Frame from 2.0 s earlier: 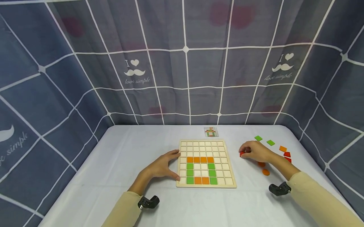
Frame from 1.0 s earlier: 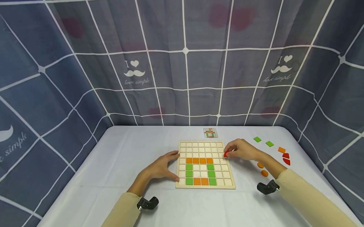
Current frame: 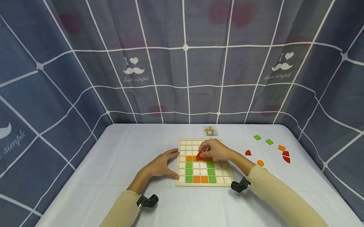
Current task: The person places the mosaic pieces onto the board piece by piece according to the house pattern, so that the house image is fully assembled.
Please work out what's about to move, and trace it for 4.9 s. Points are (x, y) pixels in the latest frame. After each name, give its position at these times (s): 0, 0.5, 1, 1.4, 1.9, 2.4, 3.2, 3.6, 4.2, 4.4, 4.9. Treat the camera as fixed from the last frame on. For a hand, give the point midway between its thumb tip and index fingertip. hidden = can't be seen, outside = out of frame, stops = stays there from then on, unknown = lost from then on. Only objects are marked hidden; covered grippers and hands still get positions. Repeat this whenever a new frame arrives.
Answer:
red quarter-circle tile: (198, 156) (185, 156) (182, 159) stops
red quarter-circle tile: (248, 153) (248, 153) (248, 153) (248, 153) (248, 153) (249, 152) (250, 152) (245, 151) (228, 154) (222, 155) (215, 157)
right hand: (199, 156) (184, 157) (180, 159) (183, 157) (201, 152) (231, 150) (249, 155) (244, 155) (228, 157) (223, 157) (214, 159)

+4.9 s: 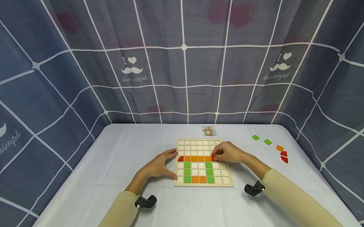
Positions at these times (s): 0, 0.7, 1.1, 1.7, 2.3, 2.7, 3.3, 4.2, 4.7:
green square tile: (255, 137) (255, 137) (255, 137) (255, 137) (256, 137) (256, 136) (251, 139) (228, 141) (211, 146)
right hand: (213, 159) (212, 160) (213, 160) (222, 153) (249, 135) (255, 137) (250, 140) (228, 141) (209, 146)

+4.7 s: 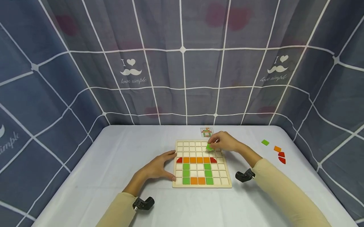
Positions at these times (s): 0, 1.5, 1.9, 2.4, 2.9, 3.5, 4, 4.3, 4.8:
green square tile: (210, 148) (192, 154) stops
right hand: (208, 147) (191, 156) (193, 156) (210, 147) (228, 143) (253, 139) (267, 143) stops

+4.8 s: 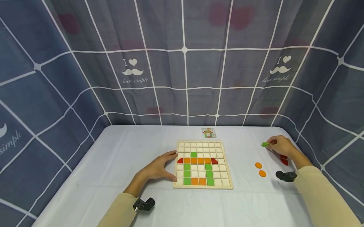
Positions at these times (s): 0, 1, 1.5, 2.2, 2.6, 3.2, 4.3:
green square tile: (265, 144) (239, 144) (225, 147) (206, 151) (200, 154) stops
right hand: (268, 147) (240, 145) (227, 148) (206, 152) (199, 155) (200, 156) (275, 158)

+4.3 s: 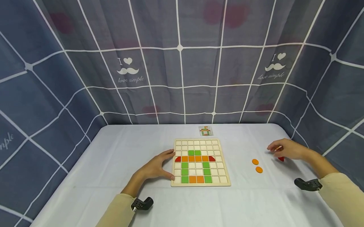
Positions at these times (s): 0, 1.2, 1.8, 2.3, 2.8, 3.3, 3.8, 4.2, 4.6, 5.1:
red quarter-circle tile: (281, 159) (267, 155) (242, 149) (225, 148) (206, 148) (189, 152) (185, 153) stops
right hand: (271, 155) (268, 156) (242, 149) (225, 148) (206, 149) (189, 152) (183, 153) (183, 154) (189, 150) (206, 145)

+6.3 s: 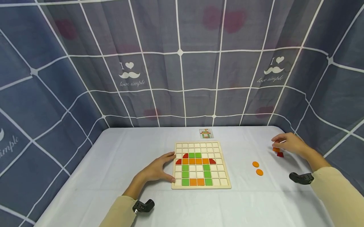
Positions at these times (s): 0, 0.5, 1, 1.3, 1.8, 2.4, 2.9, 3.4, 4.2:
red quarter-circle tile: (280, 154) (280, 155) (275, 148) (259, 145) (238, 145) (212, 151) (204, 155) stops
right hand: (273, 144) (282, 156) (275, 150) (259, 146) (238, 145) (211, 151) (203, 155) (204, 157) (232, 155)

